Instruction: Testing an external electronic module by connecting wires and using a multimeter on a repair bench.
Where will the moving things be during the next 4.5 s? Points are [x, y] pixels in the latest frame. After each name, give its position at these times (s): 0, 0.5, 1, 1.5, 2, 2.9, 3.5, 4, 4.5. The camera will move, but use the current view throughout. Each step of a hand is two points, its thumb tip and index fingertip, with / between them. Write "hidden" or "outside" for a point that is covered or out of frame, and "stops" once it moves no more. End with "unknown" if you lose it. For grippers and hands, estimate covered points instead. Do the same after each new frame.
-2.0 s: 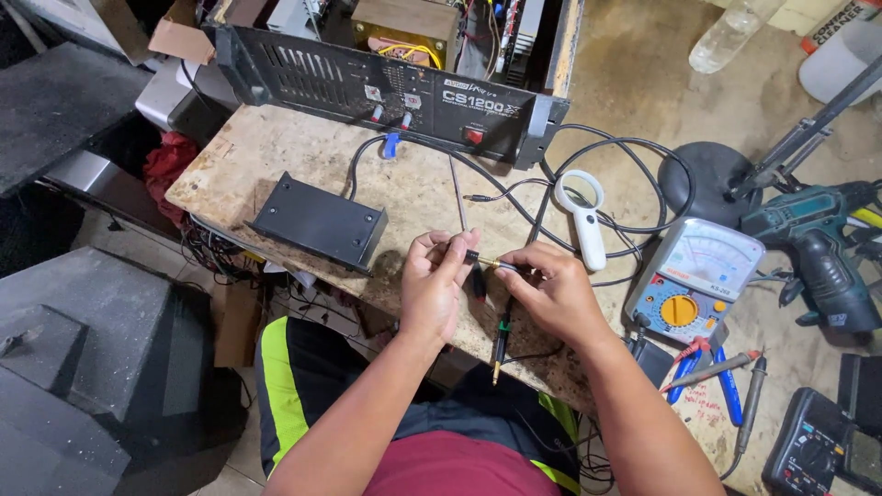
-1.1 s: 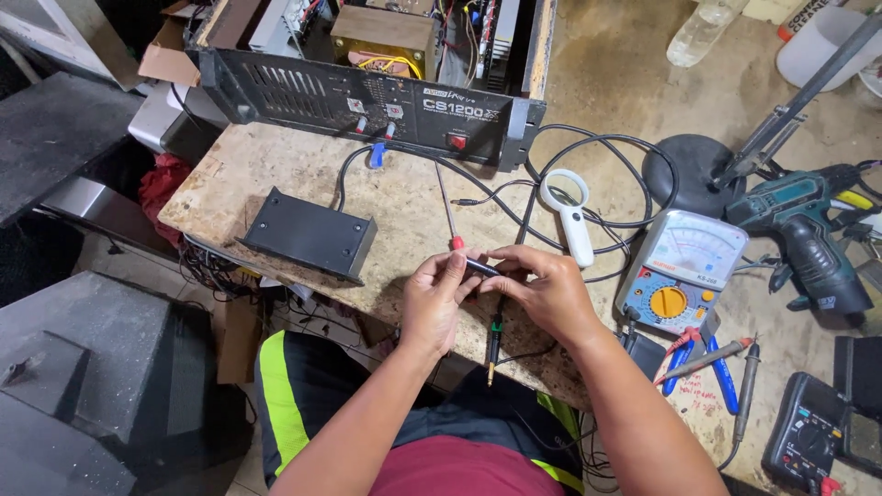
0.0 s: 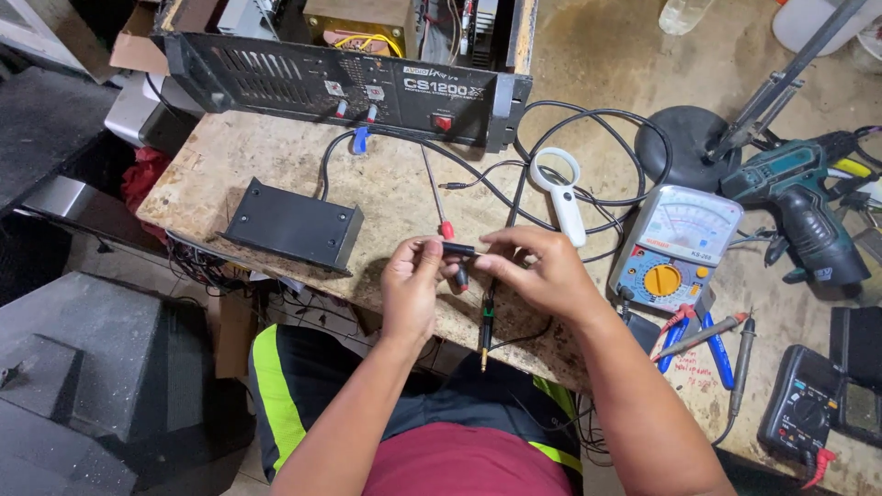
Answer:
black and green audio jack plug: [459, 249] [429, 241] [435, 238] [458, 248] [459, 248] [462, 249] [461, 251] [466, 255] [470, 255]
left hand: [432, 243]/[438, 241] [402, 235]/[409, 240] [402, 231]/[410, 234] [430, 239]/[436, 245] [431, 238]/[436, 243] [437, 244]/[442, 245] [437, 242]/[442, 247] [440, 244]/[445, 248] [444, 245]/[448, 249]
right hand: [479, 257]/[481, 236] [502, 275]/[499, 257] [506, 255]/[513, 208] [481, 259]/[483, 251] [481, 257]/[481, 243] [479, 254]/[481, 249] [482, 251]/[481, 267] [487, 244]/[489, 284] [489, 243]/[492, 289]

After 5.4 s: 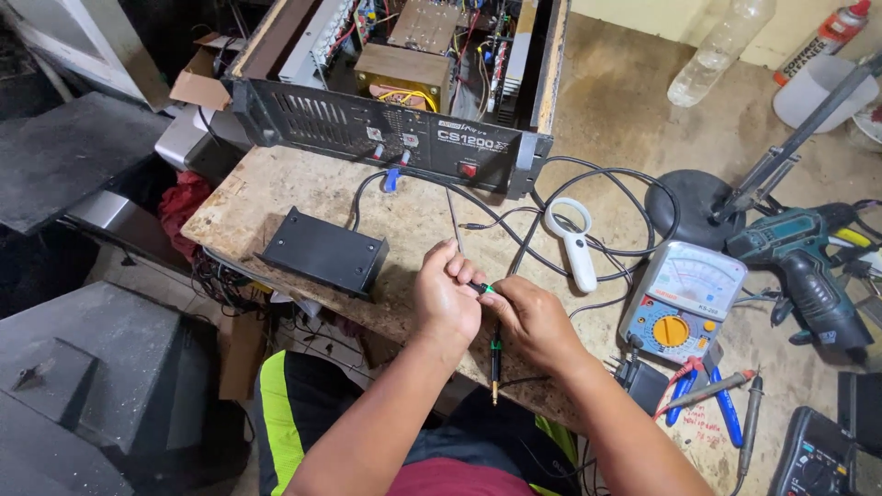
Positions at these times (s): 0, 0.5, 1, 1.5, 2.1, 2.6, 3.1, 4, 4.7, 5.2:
black and green audio jack plug: [478, 287] [484, 291] [493, 263] [487, 271] [489, 276] [494, 278] stops
left hand: [450, 241]/[447, 264] [445, 234]/[453, 251] [475, 248]/[478, 240] [463, 259]/[464, 248] [465, 259]/[466, 255] [478, 268]/[477, 263] stops
right hand: [485, 298]/[489, 298] [489, 295]/[496, 315] [516, 265]/[507, 296] [499, 285]/[498, 268] [498, 286]/[499, 269] [496, 287]/[496, 273] [498, 286]/[493, 277] [490, 292]/[490, 278] stops

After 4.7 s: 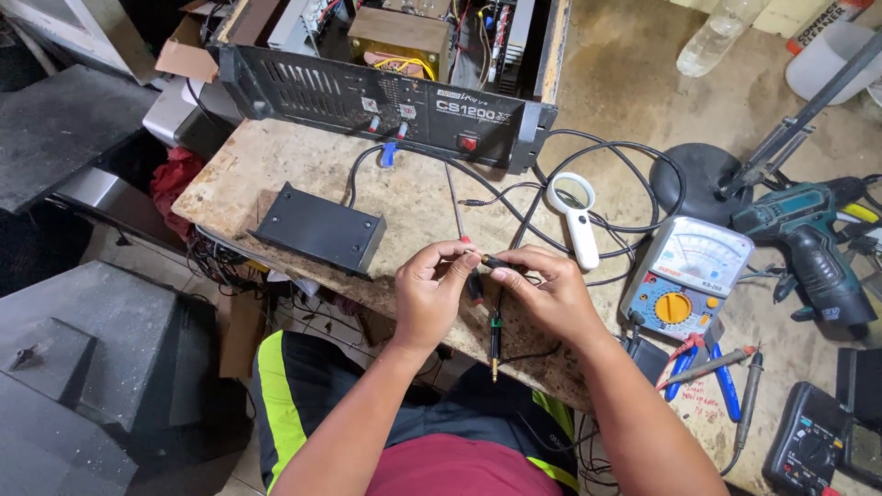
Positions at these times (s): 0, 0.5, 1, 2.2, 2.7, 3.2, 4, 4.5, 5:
black and green audio jack plug: [493, 262] [492, 262] [489, 263] [497, 268] [501, 280] [478, 271] [477, 259] stops
left hand: [476, 251]/[473, 250] [475, 248]/[473, 247] [473, 250]/[471, 247] [505, 279]/[495, 264] [510, 278]/[502, 265] [462, 241]/[461, 230] [444, 226]/[452, 225] [449, 241]/[450, 236] [448, 247]/[449, 247]
right hand: [493, 271]/[491, 258] [492, 273]/[491, 261] [489, 273]/[489, 261] [497, 273]/[491, 258] [494, 277]/[488, 264] [478, 284]/[491, 274] [492, 270]/[495, 258] stops

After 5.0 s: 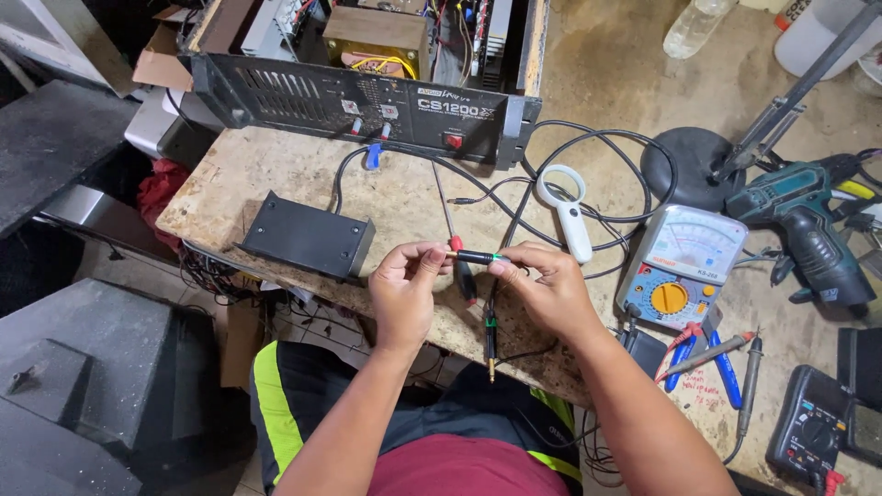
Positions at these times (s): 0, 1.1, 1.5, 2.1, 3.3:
black and green audio jack plug: [474, 256] [471, 261] [560, 208] [572, 205] [743, 193]
black and green audio jack plug: [491, 342] [491, 342] [491, 342] [503, 350] [660, 194]
left hand: [439, 248]/[440, 248] [436, 242]/[437, 242] [478, 328]/[507, 334] [497, 337]/[507, 337] [503, 255]/[501, 221]
right hand: [490, 267]/[488, 261] [484, 273]/[481, 258] [553, 226]/[547, 216] [566, 221]/[561, 211] [701, 183]/[671, 184]

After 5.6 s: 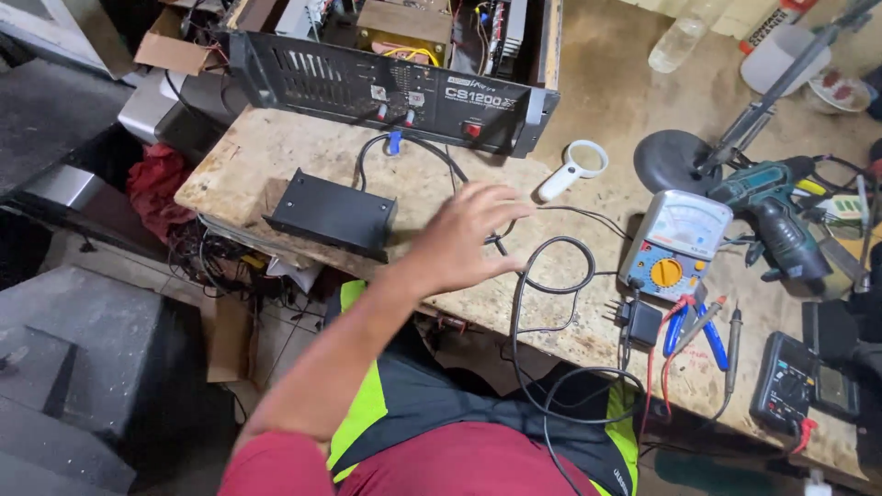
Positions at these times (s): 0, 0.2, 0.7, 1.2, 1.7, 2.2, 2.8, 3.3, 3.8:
black and green audio jack plug: hidden [662, 348] [564, 240] [560, 248] [556, 256] stops
black and green audio jack plug: hidden hidden [554, 246] [554, 257] [553, 268] [553, 278] stops
small black metal electronic module: [331, 214] [312, 216] [342, 193] [354, 241] [398, 272] [411, 277] [406, 279] [310, 193] [324, 211]
black power adapter with thin cord: [642, 322] [642, 322] [642, 322] [642, 322] [642, 322] [642, 322] [642, 322] [625, 311] [642, 329]
left hand: [519, 265]/[525, 210] [375, 284]/[404, 203] [349, 215]/[341, 132] [305, 206]/[331, 201] [379, 209]/[406, 214] [399, 211]/[428, 207] [391, 204]/[404, 192] [250, 155]/[275, 142] [271, 202]/[240, 207]

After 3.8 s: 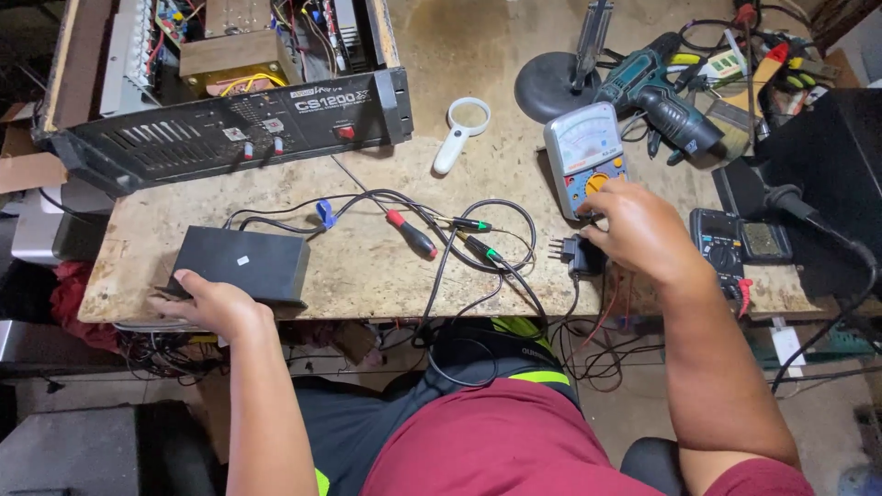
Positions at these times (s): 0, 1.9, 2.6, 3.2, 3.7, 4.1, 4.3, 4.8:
black power adapter with thin cord: [584, 254] hidden [198, 299] outside [149, 381] [152, 365] [143, 364] [148, 358]
left hand: [176, 280]/[151, 296] [488, 340]/[477, 300] [235, 296]/[222, 282] outside [156, 375]/[134, 392] [165, 365]/[138, 369] [161, 362]/[130, 368] [168, 354]/[139, 361]

